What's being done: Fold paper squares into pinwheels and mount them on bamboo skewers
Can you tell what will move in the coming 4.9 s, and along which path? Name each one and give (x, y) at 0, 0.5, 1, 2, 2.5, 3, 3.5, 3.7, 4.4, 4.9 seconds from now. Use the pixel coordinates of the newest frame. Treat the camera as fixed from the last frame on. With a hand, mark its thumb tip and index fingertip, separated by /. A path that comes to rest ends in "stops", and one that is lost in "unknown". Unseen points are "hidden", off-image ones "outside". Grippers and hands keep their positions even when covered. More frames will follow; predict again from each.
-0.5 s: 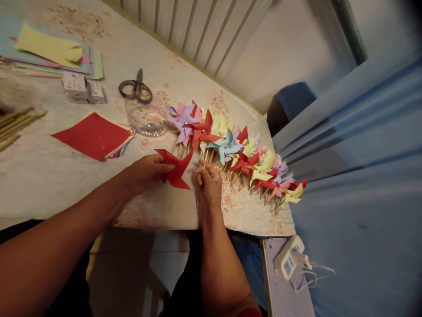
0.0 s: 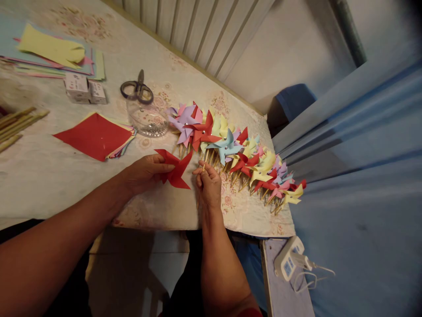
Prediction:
bamboo skewer: (201, 179) (201, 178) (201, 177) (201, 178) (202, 178) (201, 178) (201, 178) (200, 178) (186, 180) (180, 187)
left hand: (178, 169)/(180, 166) (177, 168)/(179, 166) (178, 168)/(179, 165) (178, 169)/(179, 167) (177, 169)/(180, 167) (177, 169)/(178, 166) (178, 170)/(179, 167) (178, 170)/(179, 167) (170, 167)/(174, 165) (171, 168)/(168, 166)
right hand: (201, 171)/(200, 163) (202, 170)/(201, 167) (203, 170)/(201, 166) (204, 169)/(202, 168) (203, 171)/(202, 168) (203, 170)/(202, 168) (203, 169)/(202, 172) (201, 171)/(201, 169) (184, 173)/(187, 169) (177, 172)/(180, 170)

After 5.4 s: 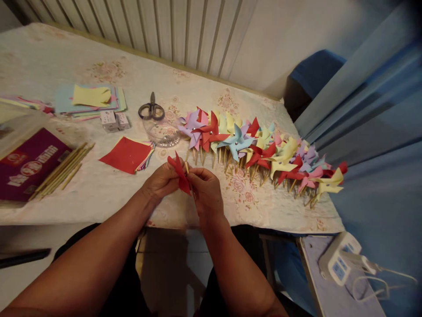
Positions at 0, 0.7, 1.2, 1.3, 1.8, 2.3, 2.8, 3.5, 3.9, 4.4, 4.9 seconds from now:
red paper pinwheel: (181, 173) (179, 175) (179, 175) (179, 175) (180, 175) (180, 175) (180, 176) (178, 175) (184, 175) (181, 166) (178, 158)
bamboo skewer: (192, 187) (190, 185) (190, 185) (190, 185) (190, 186) (190, 186) (190, 186) (186, 179) (187, 181) (187, 183) (188, 177)
left hand: (186, 173)/(180, 170) (189, 170)/(176, 172) (188, 174)/(177, 173) (188, 174)/(177, 173) (188, 174)/(178, 172) (187, 175)/(179, 172) (189, 173)/(178, 172) (189, 176)/(180, 172) (187, 175)/(184, 171) (181, 163)/(176, 163) (170, 152)/(169, 159)
right hand: (187, 174)/(188, 175) (186, 175)/(186, 175) (188, 175)/(187, 175) (188, 175)/(187, 175) (187, 176)/(187, 176) (186, 176)/(186, 175) (186, 175)/(187, 176) (185, 178)/(185, 178) (187, 177)/(188, 179) (187, 187)/(187, 186) (192, 183)/(192, 187)

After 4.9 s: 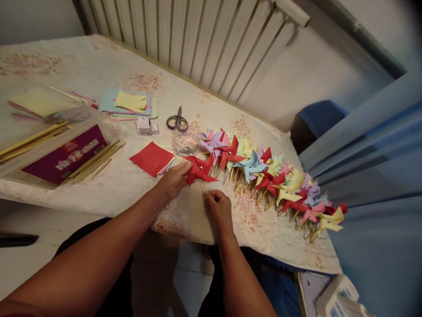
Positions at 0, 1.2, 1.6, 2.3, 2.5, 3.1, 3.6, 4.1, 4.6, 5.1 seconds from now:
red paper pinwheel: (200, 170) (203, 168) (203, 168) (212, 162) (213, 162) (214, 161) (217, 163) (221, 168) stops
bamboo skewer: (204, 188) (206, 187) (206, 187) (211, 183) (211, 182) (212, 179) (212, 181) (215, 186) (214, 186) (215, 189)
left hand: (195, 163)/(192, 169) (200, 171)/(198, 173) (200, 172)/(198, 174) (209, 193)/(207, 188) (211, 191)/(209, 187) (217, 185)/(210, 188) (216, 188)/(209, 191) (216, 193)/(210, 197) stops
right hand: (207, 195)/(206, 199) (208, 194)/(208, 198) (208, 193)/(207, 198) (211, 190)/(209, 192) (211, 189)/(210, 193) (213, 187)/(212, 193) (234, 184)/(239, 180) (230, 184)/(228, 183) (225, 185)/(226, 180) (223, 185)/(220, 181)

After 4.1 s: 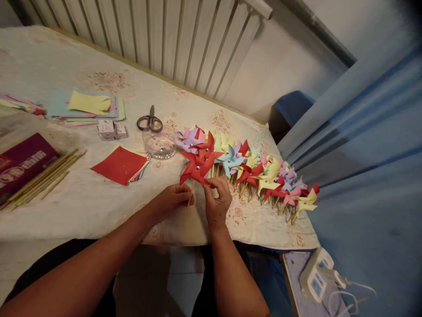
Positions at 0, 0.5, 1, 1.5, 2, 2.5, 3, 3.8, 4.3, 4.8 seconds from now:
red paper pinwheel: (197, 167) (197, 167) (199, 169) (199, 170) (195, 166) (195, 167) (196, 166) (194, 166) (194, 167) (186, 161)
bamboo skewer: (193, 187) (192, 187) (193, 190) (194, 191) (190, 187) (191, 187) (191, 187) (190, 187) (189, 187) (184, 183)
left hand: (194, 195)/(189, 199) (194, 194)/(188, 198) (195, 197)/(188, 200) (195, 198)/(189, 201) (194, 194)/(188, 198) (194, 195)/(188, 198) (194, 195)/(188, 198) (192, 194)/(186, 198) (192, 195)/(186, 198) (187, 188)/(183, 191)
right hand: (206, 183)/(205, 183) (202, 185)/(203, 179) (201, 185)/(197, 182) (203, 184)/(201, 182) (206, 183)/(205, 183) (208, 184)/(206, 184) (210, 183)/(209, 186) (208, 184)/(207, 185) (209, 184)/(210, 182) (184, 193)/(186, 194)

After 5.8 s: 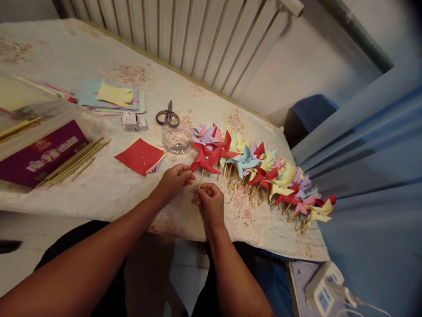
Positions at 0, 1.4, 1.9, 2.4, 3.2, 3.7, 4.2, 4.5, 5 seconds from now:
red paper pinwheel: (206, 158) (198, 160) stops
bamboo skewer: (201, 180) (195, 183) stops
left hand: (194, 172)/(193, 172) (184, 159)/(186, 166) (187, 159)/(186, 168) (187, 159)/(187, 170) (189, 164)/(187, 170) (190, 164)/(188, 172) (191, 167)/(188, 174) stops

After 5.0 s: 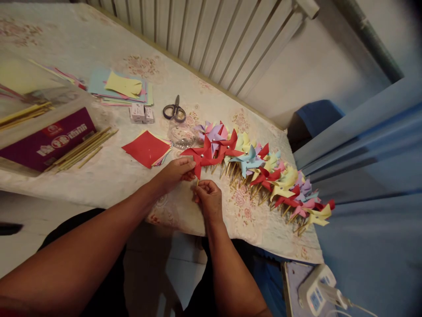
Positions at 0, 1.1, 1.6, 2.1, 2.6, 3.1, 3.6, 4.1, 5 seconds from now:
red paper pinwheel: (202, 157) (200, 156) (198, 156) (198, 156) (198, 156) (197, 157) (191, 167) (187, 169) (185, 169)
bamboo skewer: (197, 180) (197, 180) (196, 181) (196, 180) (196, 180) (198, 182) (199, 189) (197, 191) (197, 192)
left hand: (199, 164)/(193, 170) (186, 153)/(184, 158) (185, 153)/(185, 158) (184, 155)/(185, 156) (184, 155)/(185, 155) (176, 143)/(181, 152) (180, 145)/(184, 151) (184, 155)/(181, 154) (182, 155)/(180, 156)
right hand: (195, 187)/(198, 186) (193, 187)/(197, 186) (193, 188)/(196, 186) (193, 187)/(196, 186) (193, 187)/(196, 186) (196, 189)/(198, 186) (197, 196)/(198, 192) stops

